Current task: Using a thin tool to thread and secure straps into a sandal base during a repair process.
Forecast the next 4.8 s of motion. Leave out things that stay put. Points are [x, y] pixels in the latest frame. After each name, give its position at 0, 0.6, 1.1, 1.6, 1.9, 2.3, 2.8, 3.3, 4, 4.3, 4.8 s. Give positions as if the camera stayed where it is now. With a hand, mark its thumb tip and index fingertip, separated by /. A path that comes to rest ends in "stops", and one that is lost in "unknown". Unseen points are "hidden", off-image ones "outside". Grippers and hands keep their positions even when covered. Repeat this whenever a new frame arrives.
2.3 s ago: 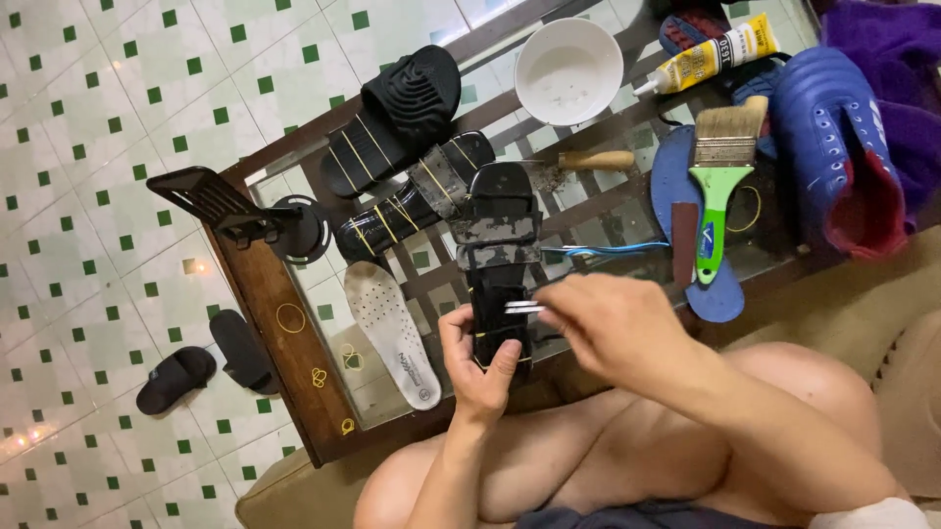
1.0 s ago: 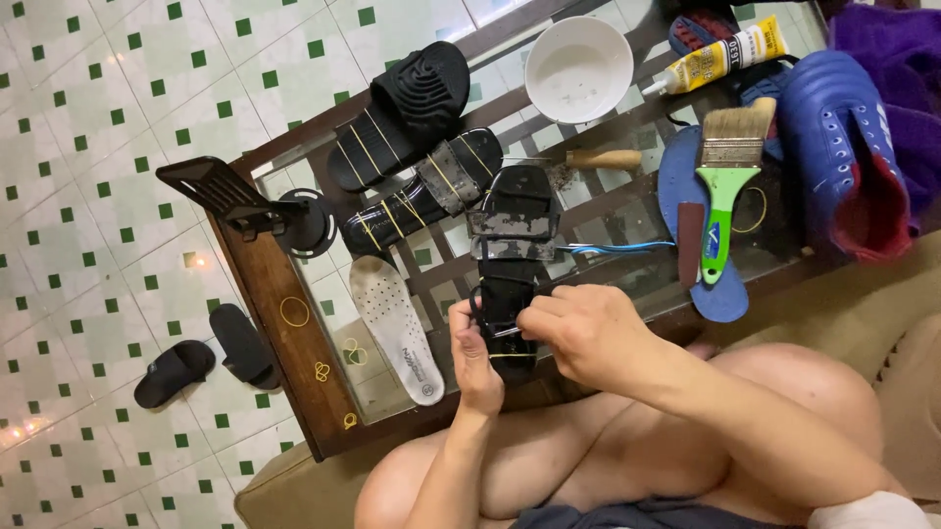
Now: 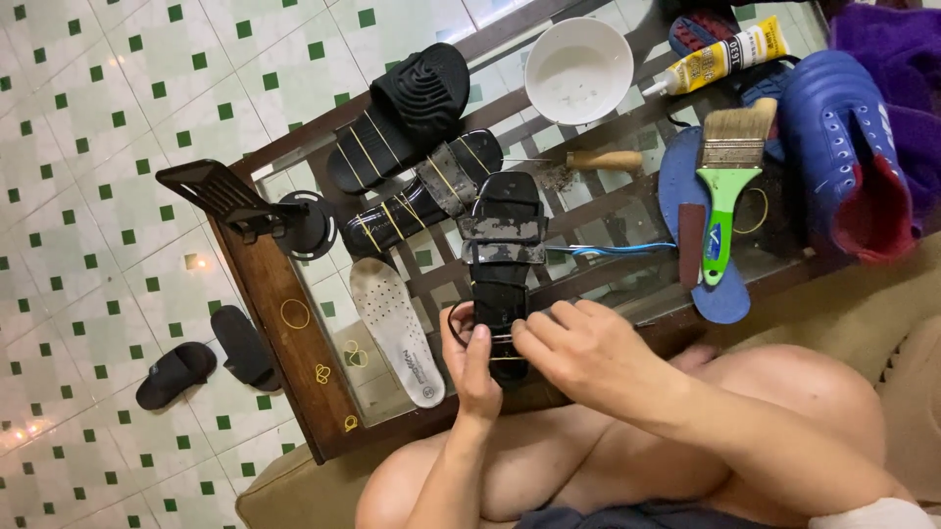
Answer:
black sandal with worn grey straps: [503, 270] [532, 271] [543, 281] [544, 282] [538, 280] [519, 273] [517, 262] [525, 270] [484, 263] [474, 268] [462, 268]
metal tweezers: [504, 338] [512, 324] [566, 286] [555, 287] [549, 288] [540, 289] [513, 305] [519, 321] [528, 343] [533, 320] [522, 336]
black lace: [453, 323] [485, 336] [509, 270] [591, 255] [605, 234] [597, 235] [600, 228] [590, 251] [506, 340] hidden hidden
left hand: [484, 328]/[480, 306] [511, 338]/[507, 318] [517, 340]/[515, 318] [527, 340]/[522, 321] [517, 338]/[513, 317] [500, 330]/[497, 309] [526, 335]/[500, 307] [473, 326]/[504, 296] [466, 336]/[473, 306] [478, 340]/[474, 313] [471, 349]/[464, 320]
right hand: [526, 330]/[525, 334] [523, 315]/[527, 319] [559, 295]/[559, 286] [623, 221]/[612, 221] [665, 175]/[645, 170] [563, 293]/[559, 285] [522, 292]/[520, 292] [531, 382]/[517, 382] [508, 362]/[509, 343] [510, 351]/[511, 352] [508, 359]/[506, 372]

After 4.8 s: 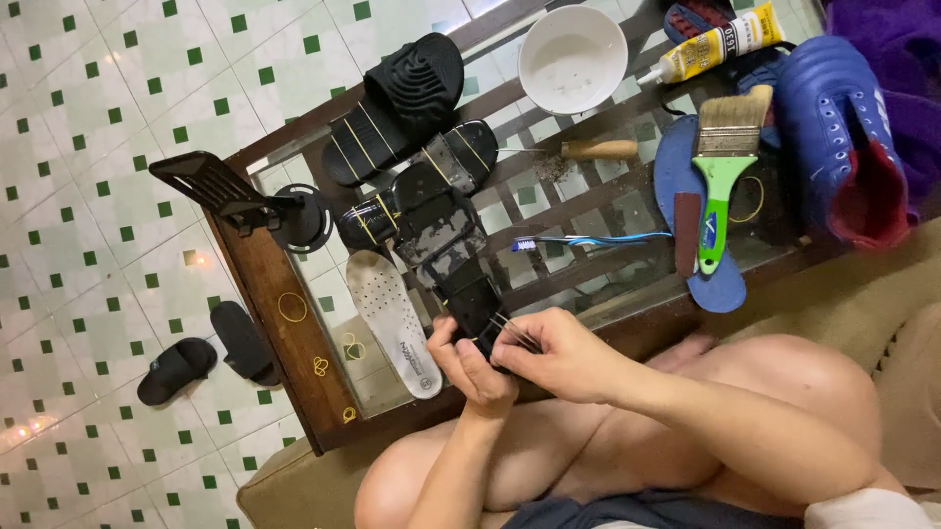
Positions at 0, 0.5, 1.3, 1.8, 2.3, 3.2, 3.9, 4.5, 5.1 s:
black sandal with worn grey straps: [456, 266] [463, 267] [474, 276] [481, 273] [499, 256] stops
metal tweezers: [516, 334] [513, 342] [514, 309] [530, 299] [541, 278] [538, 275] [539, 270] [529, 276] [542, 282]
left hand: [465, 348]/[458, 318] [480, 351]/[463, 319] [480, 353]/[467, 320] [483, 354]/[467, 317] [482, 328]/[482, 293] [513, 329]/[493, 314] [513, 324]/[493, 310] [534, 337]/[492, 306] [525, 336]/[490, 306]
right hand: [502, 358]/[500, 371] [503, 367]/[522, 377] [487, 337]/[502, 313] [496, 334]/[504, 322] [510, 309]/[513, 296] [506, 295]/[533, 307] [525, 280]/[543, 305] [503, 326]/[511, 295] [522, 320]/[526, 312]

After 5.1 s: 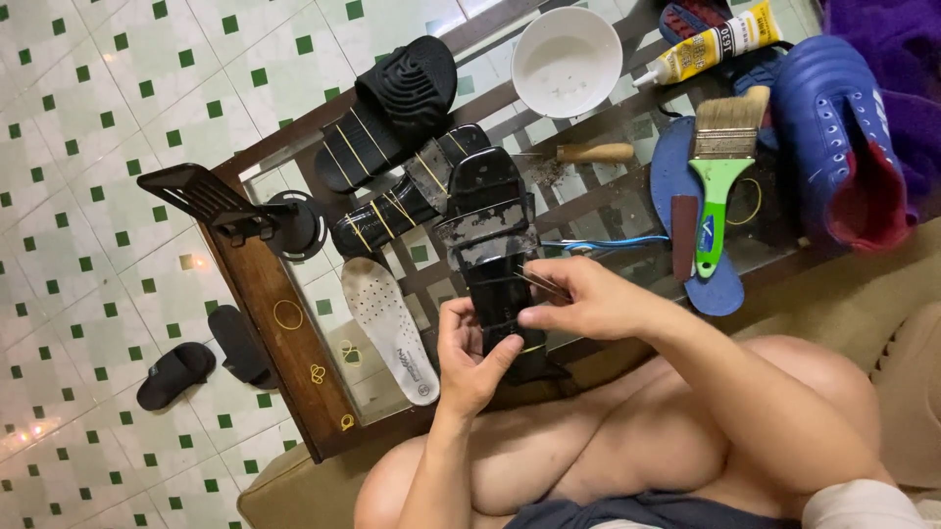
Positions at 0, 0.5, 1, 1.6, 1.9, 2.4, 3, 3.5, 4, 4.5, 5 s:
black sandal with worn grey straps: [496, 260] [497, 260] [498, 260] [490, 264] [481, 260] [455, 259] [469, 257] [470, 259] [474, 264] stops
metal tweezers: [540, 284] [541, 276] [543, 276] [541, 282] [541, 261] [509, 330] [499, 324] [504, 343] [511, 346] [536, 335] [509, 357]
left hand: [523, 338]/[487, 308] [526, 340]/[489, 307] [525, 338]/[489, 305] [472, 315]/[503, 280] [469, 319]/[480, 278] [460, 318]/[475, 279] [472, 322]/[482, 283] [474, 321]/[485, 276] [495, 346]/[496, 295] stops
right hand: [520, 322]/[523, 314] [528, 299]/[533, 310] [523, 302]/[525, 306] [529, 300]/[523, 301] [518, 293]/[522, 255] [525, 322]/[544, 338] [513, 320]/[536, 334] [522, 330]/[534, 345] [527, 337]/[534, 350] [550, 339]/[565, 335] [510, 327]/[502, 336]

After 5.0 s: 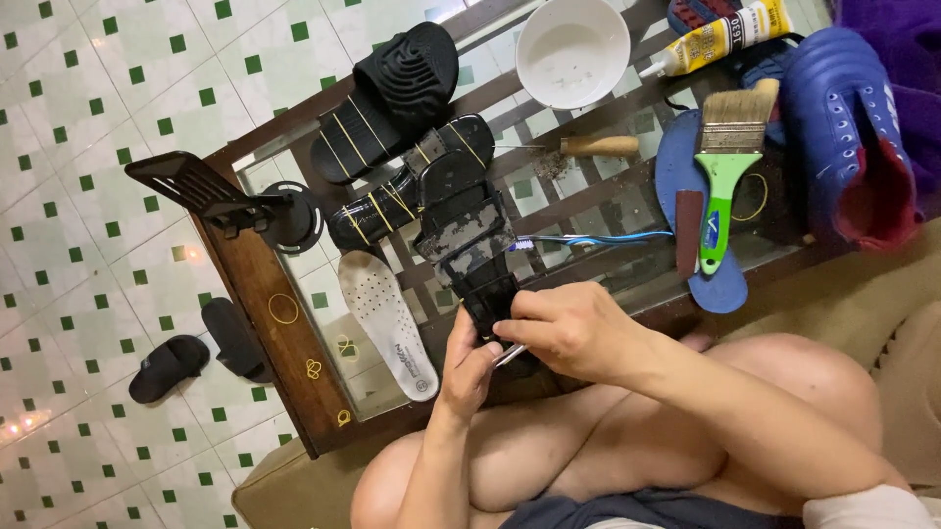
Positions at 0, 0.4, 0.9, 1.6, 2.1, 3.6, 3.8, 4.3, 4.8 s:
black sandal with worn grey straps: [476, 262] [477, 260] [486, 265] [499, 257] [498, 251] [485, 257] [485, 257] [486, 257] [508, 262]
metal tweezers: [510, 354] [513, 357] [523, 374] [530, 378] [523, 392] [508, 313] [507, 318] [505, 315] [495, 317]
left hand: [498, 349]/[496, 290] [499, 344]/[499, 288] [506, 352]/[497, 283] [505, 347]/[501, 288] [499, 334]/[498, 304] [493, 350]/[477, 294] [493, 346]/[477, 291] [493, 346]/[478, 292] [503, 345]/[494, 293]
right hand: [512, 325]/[504, 333] [508, 328]/[502, 324] [514, 331]/[514, 332] [513, 335]/[516, 335] [517, 349]/[506, 332] [536, 316]/[520, 296] [538, 311]/[508, 298] [540, 308]/[499, 291] [521, 307]/[500, 296]

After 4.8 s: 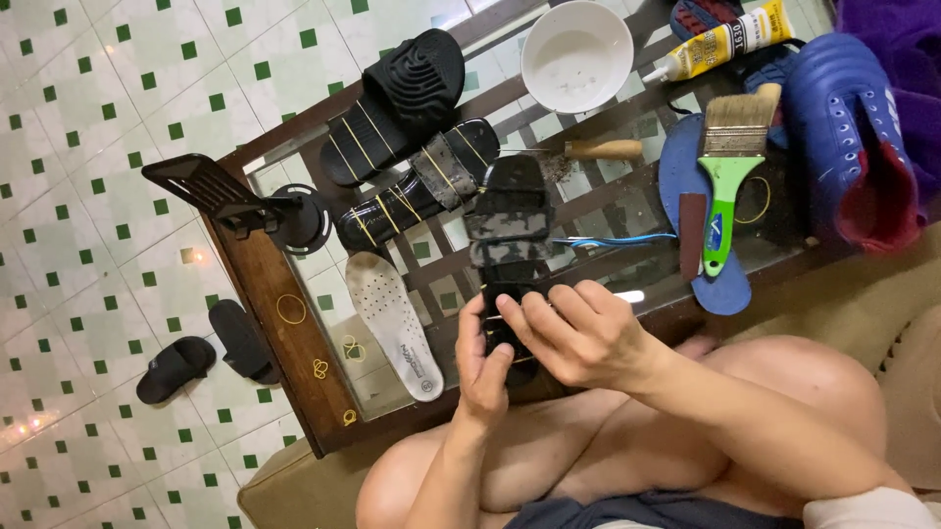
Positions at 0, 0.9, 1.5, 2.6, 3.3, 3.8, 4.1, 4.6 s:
black sandal with worn grey straps: [512, 264] [488, 259] [489, 259] [525, 266] [502, 262] [528, 270] [506, 264] [505, 265]
metal tweezers: [498, 319] [512, 309] [511, 309] [515, 289] [518, 314] [530, 267] [554, 248] [523, 306]
black lace: [533, 337] [531, 333] [532, 334] hidden [513, 301] [525, 292] [511, 279] [511, 290]
left hand: [507, 348]/[498, 296] [495, 344]/[482, 290] [495, 342]/[482, 288] [521, 347]/[516, 293] [501, 339]/[493, 288] [521, 345]/[518, 292] [497, 337]/[494, 285] [496, 337]/[491, 284]
right hand: [524, 309]/[503, 298] [539, 323]/[520, 291] [533, 314]/[520, 295] [539, 284]/[527, 274] [538, 312]/[537, 309] [557, 264]/[547, 260] [582, 255]/[572, 243] [540, 309]/[542, 305]

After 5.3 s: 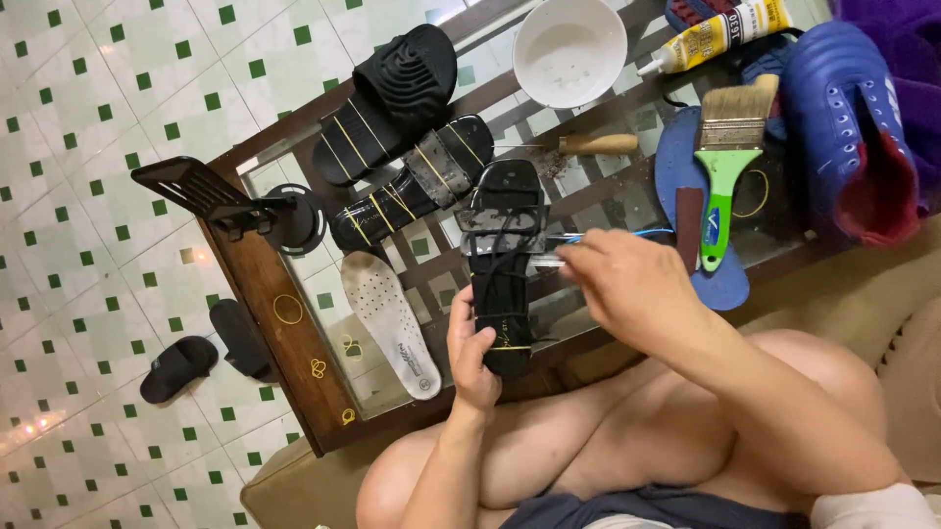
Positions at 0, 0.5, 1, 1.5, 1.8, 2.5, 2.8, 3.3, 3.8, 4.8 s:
metal tweezers: [547, 262] [521, 307] [547, 254] [523, 307] [524, 287] [530, 304] [517, 307] [512, 307] [511, 311] [519, 357]
black lace: [504, 257] [503, 262] [520, 251] [520, 257] [514, 254] [520, 256] [519, 259] [530, 266] stops
left hand: [495, 337]/[491, 283] [498, 338]/[490, 285] [497, 339]/[494, 285] [494, 339]/[491, 285] [493, 337]/[490, 284] [500, 339]/[494, 285] [501, 339]/[495, 287] [519, 341]/[510, 288] [518, 338]/[512, 284] [486, 352]/[499, 279]
right hand: [570, 267]/[571, 265] [540, 308]/[549, 312] [568, 257]/[567, 256] [540, 309]/[545, 308] [551, 286]/[549, 299] [548, 309]/[548, 309] [533, 312]/[535, 314] [529, 307]/[542, 316] [521, 305]/[546, 322] [527, 335]/[541, 344]

